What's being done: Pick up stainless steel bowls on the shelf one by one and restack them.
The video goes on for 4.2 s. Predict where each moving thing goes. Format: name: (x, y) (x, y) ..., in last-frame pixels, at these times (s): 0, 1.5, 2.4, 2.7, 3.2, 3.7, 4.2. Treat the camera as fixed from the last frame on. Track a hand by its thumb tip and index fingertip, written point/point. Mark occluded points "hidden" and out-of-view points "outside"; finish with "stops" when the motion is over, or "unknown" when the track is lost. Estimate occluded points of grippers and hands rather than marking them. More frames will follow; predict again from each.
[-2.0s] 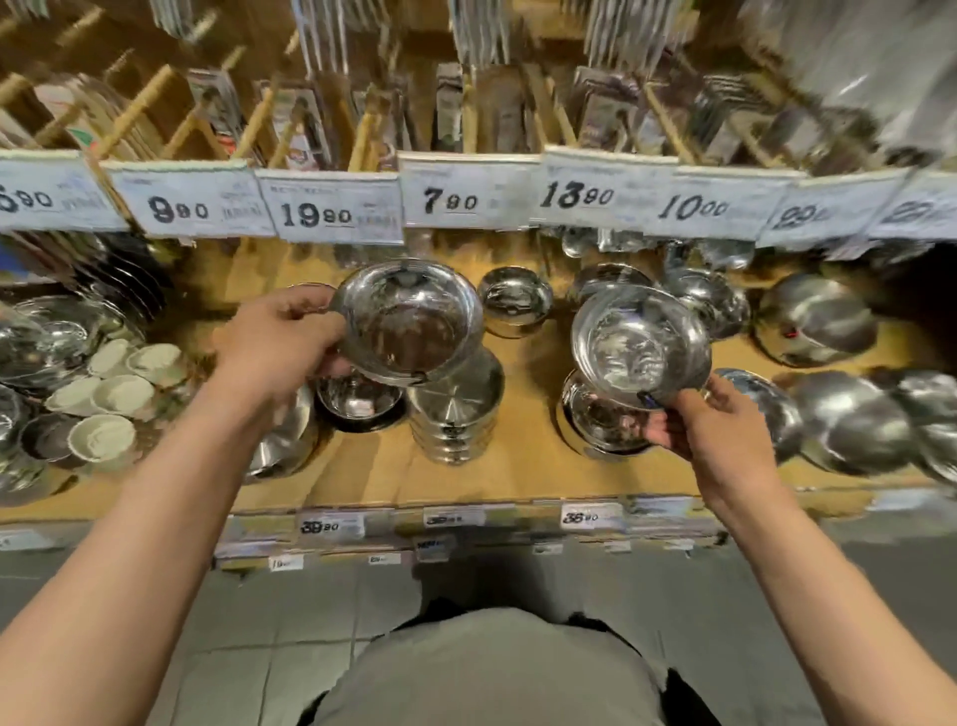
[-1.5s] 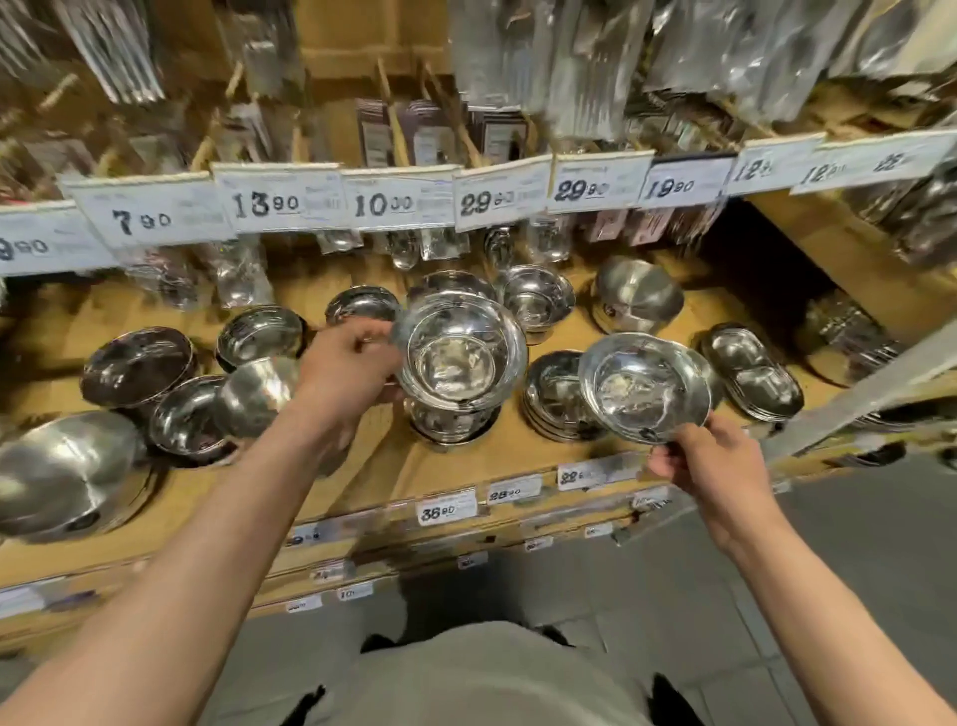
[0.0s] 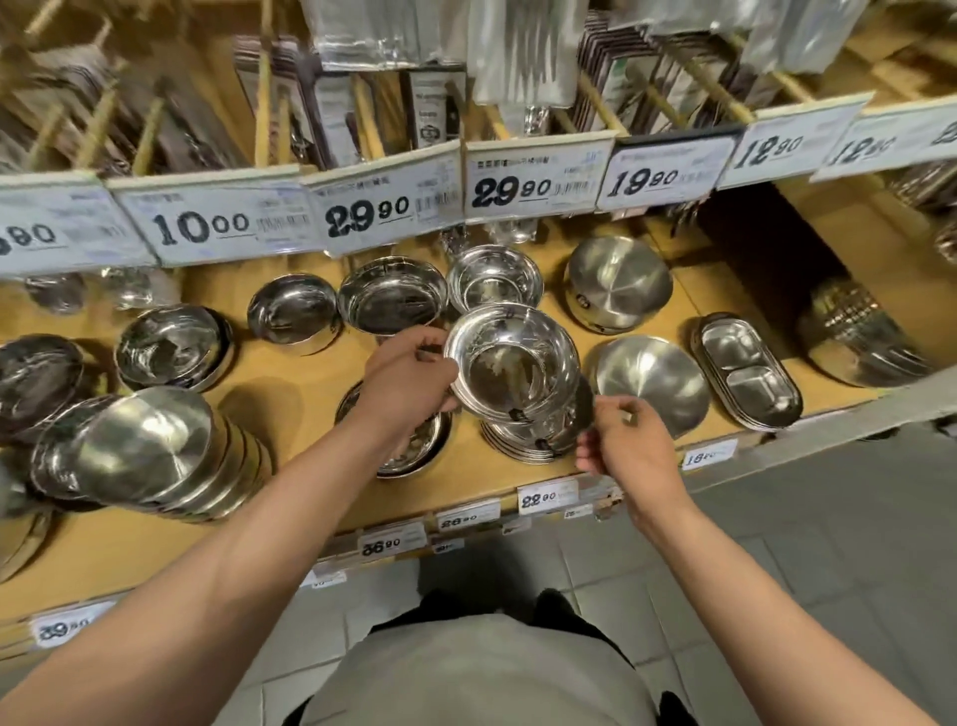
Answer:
shiny rimmed steel bowl: (511, 364) (527, 394) stops
left hand: (457, 370)/(464, 345) (485, 391)/(487, 391) (484, 397)/(483, 392) (478, 397)/(483, 396) (478, 395)/(485, 396) (480, 396)/(477, 396) (478, 396)/(477, 401)
right hand: (598, 397)/(594, 403) (580, 394)/(572, 377) (581, 396)/(574, 374) (583, 397)/(575, 383) (583, 396)/(574, 373) (584, 395)/(570, 373) (581, 389)/(572, 389)

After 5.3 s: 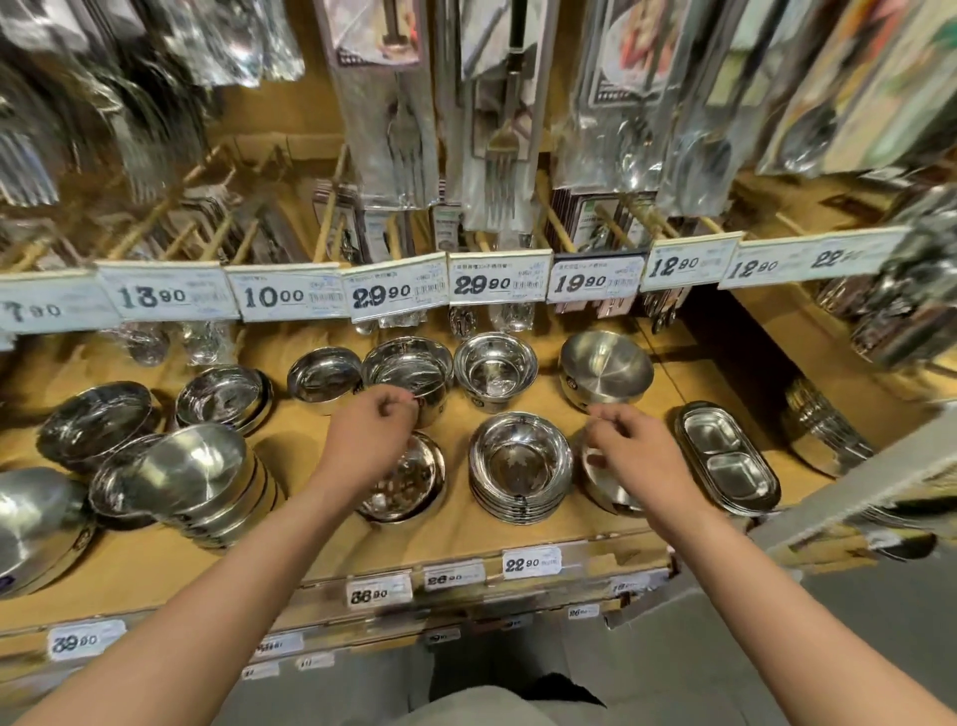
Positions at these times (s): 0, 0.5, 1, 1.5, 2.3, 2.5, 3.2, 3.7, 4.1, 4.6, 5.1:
shiny rimmed steel bowl: (495, 367) (495, 367) (495, 367) (500, 366) (530, 414) (534, 445) (514, 444) stops
left hand: (403, 399)/(422, 405) (419, 419)/(429, 423) (372, 429)/(383, 431) (334, 492)/(339, 485) (320, 482)/(335, 480) (376, 464)/(393, 461) (465, 466)/(468, 473) (474, 461)/(473, 463) (471, 465)/(474, 465) (464, 461)/(474, 464) (471, 450)/(479, 454)
right hand: (587, 422)/(576, 414) (589, 419)/(581, 416) (527, 370)/(531, 382) (519, 382)/(527, 385) (565, 428)/(567, 423) (576, 452)/(579, 440) (554, 446)/(544, 429) (564, 452)/(559, 433) (565, 451)/(556, 430) (563, 456)/(563, 438) (560, 456)/(566, 441)

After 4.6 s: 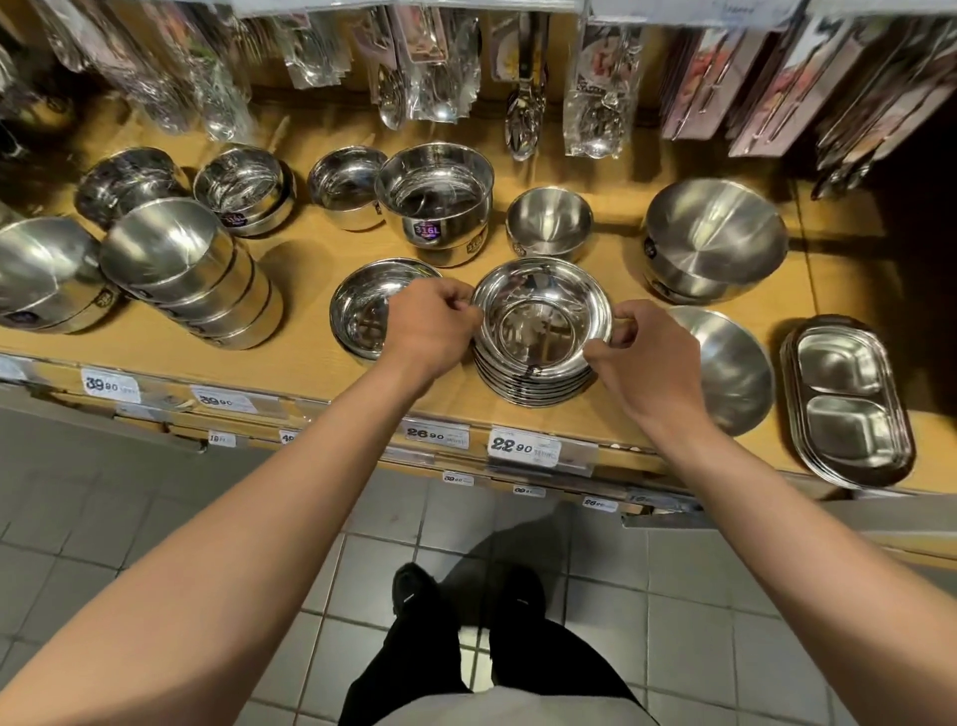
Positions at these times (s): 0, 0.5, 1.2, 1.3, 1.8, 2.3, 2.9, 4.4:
wide brushed steel bowl: (713, 238) (713, 238) (713, 238) (713, 238) (713, 238) (713, 238) (713, 238) (735, 343)
wide brushed steel bowl: (722, 370) (722, 370) (722, 370) (722, 370) (699, 378) (695, 376) (688, 370) (678, 390)
left hand: (465, 315)/(477, 321) (475, 303)/(485, 310) (475, 316)/(474, 322) (474, 316)/(471, 324) (481, 322)/(487, 323) (456, 320)/(467, 317) (460, 319)/(472, 311) (665, 297)/(668, 307)
right hand: (593, 340)/(604, 317) (587, 338)/(605, 322) (589, 324)/(578, 317) (584, 318)/(567, 309) (747, 412)/(761, 410) (704, 416)/(719, 415) (718, 405)/(737, 387) (816, 349)/(814, 335)

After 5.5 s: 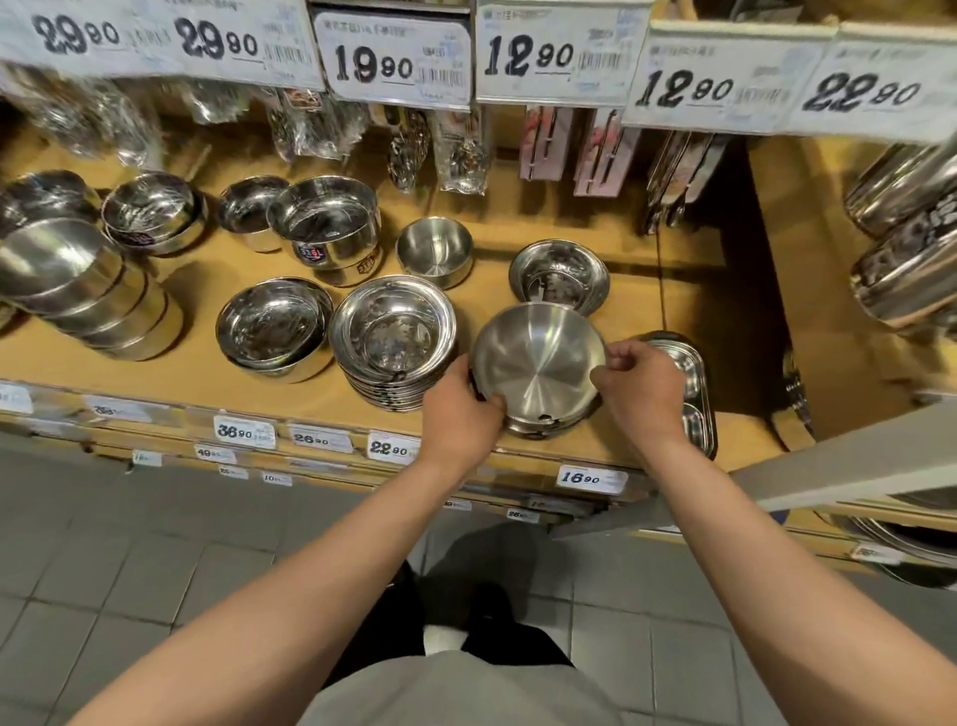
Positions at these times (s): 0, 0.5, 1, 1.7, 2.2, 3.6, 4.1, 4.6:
shiny rimmed steel bowl: (558, 277) (558, 277) (558, 277) (572, 261) (540, 260) (377, 314) (392, 320) (390, 321)
left hand: (498, 394)/(491, 358) (493, 373)/(493, 337) (489, 364)/(477, 343) (382, 314)/(394, 301) (347, 315)/(362, 305) (324, 318)/(326, 318) (331, 326)/(330, 325) (237, 327)/(243, 320)
right hand: (601, 377)/(597, 370) (598, 382)/(607, 372) (606, 334)/(613, 333) (592, 278)/(600, 274) (585, 275)/(581, 278) (434, 326)/(414, 309) (447, 330)/(451, 306) (456, 247)/(467, 265)

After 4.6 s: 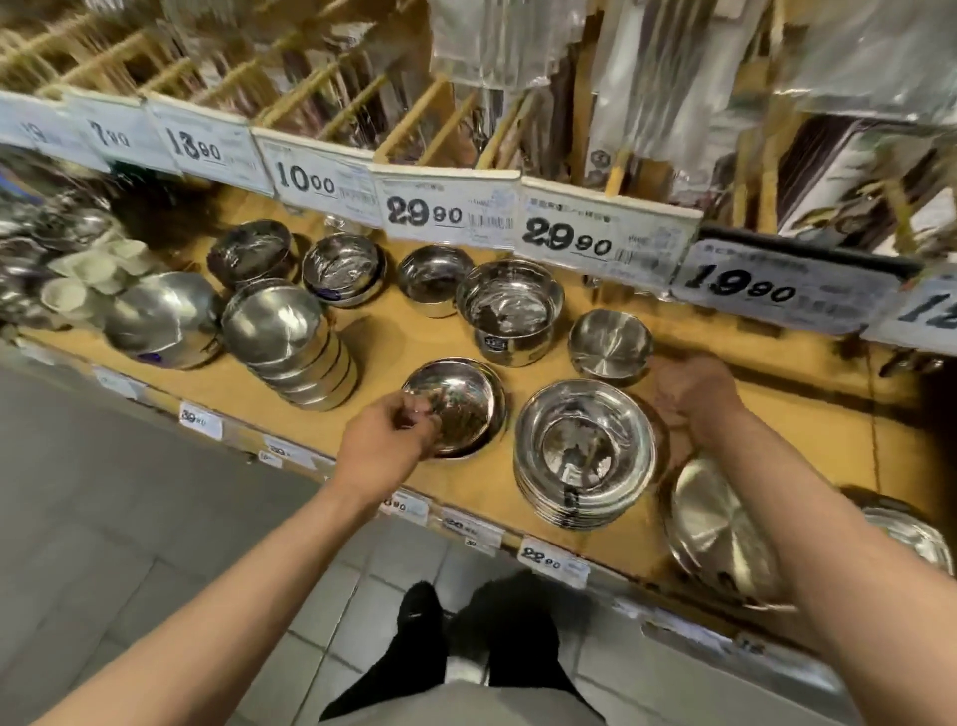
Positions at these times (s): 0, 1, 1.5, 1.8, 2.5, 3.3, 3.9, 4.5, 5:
small brushed steel bowl: (610, 346) (655, 394) (347, 430) (275, 387) (257, 303) (249, 310) stops
polished steel bowl with sticker: (453, 404) (453, 404) (453, 404) (453, 404) (453, 404) (453, 404) (459, 408) (431, 418) (509, 412)
left hand: (426, 421)/(433, 414) (385, 418)/(399, 412) (285, 392)/(303, 403) (231, 354)/(255, 377) (214, 298)/(227, 316) (218, 292)/(235, 323) (267, 414)/(268, 423) (352, 427)/(358, 427) (396, 429)/(396, 424)
right hand: (643, 357)/(646, 372) (691, 413)/(686, 414) (391, 463)/(384, 463) (311, 407)/(293, 414) (283, 319)/(290, 315) (309, 332)/(297, 342) (456, 433)/(495, 455) (443, 422)/(439, 453) (524, 457)/(517, 449)

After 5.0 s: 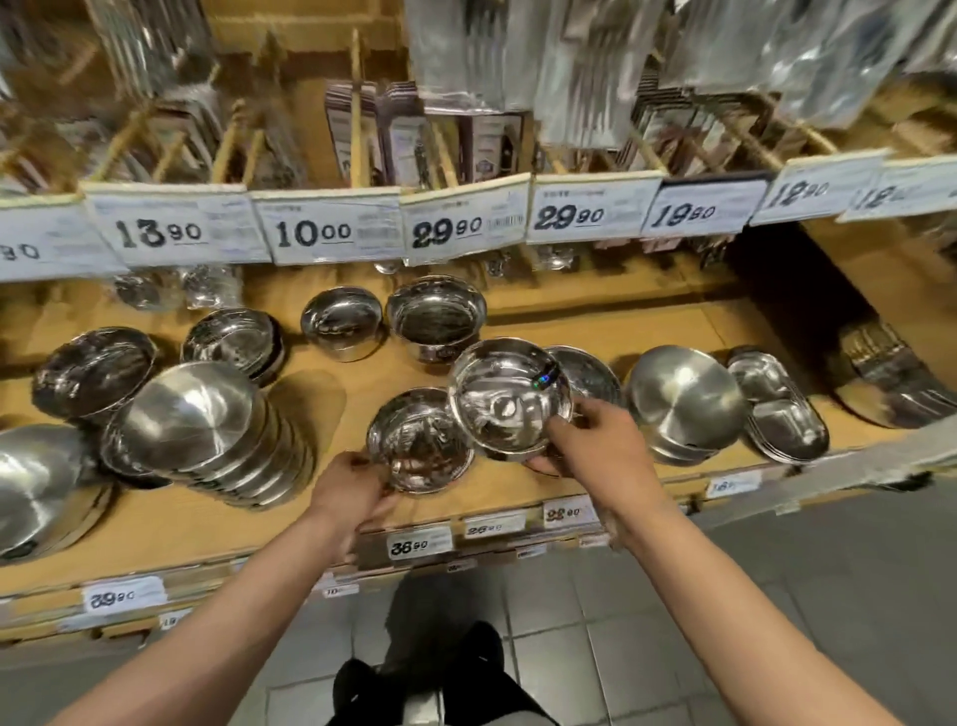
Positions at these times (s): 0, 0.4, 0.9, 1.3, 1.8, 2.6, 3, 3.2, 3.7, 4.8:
polished steel bowl with sticker: (508, 395) (527, 382) (425, 404) (149, 504) outside (126, 591) (189, 580) (202, 558) (213, 548) (136, 550)
large brushed steel bowl: (37, 488) (37, 488) (37, 488) (37, 488) (37, 488) (37, 488) (37, 488) (37, 488) (19, 483) (23, 487)
left hand: (390, 471)/(388, 467) (381, 486)/(372, 490) (232, 512)/(243, 494) (8, 495)/(90, 493) outside (59, 615)/(78, 597) (130, 559)/(155, 531) (101, 538)/(123, 534) outside outside
right hand: (543, 423)/(535, 418) (557, 409)/(552, 394) (450, 443)/(442, 409) (167, 545)/(171, 475) outside/(36, 509) (129, 610)/(170, 562) (213, 591)/(226, 551) (217, 589)/(238, 555) (207, 606)/(242, 568) (135, 592)/(166, 556)

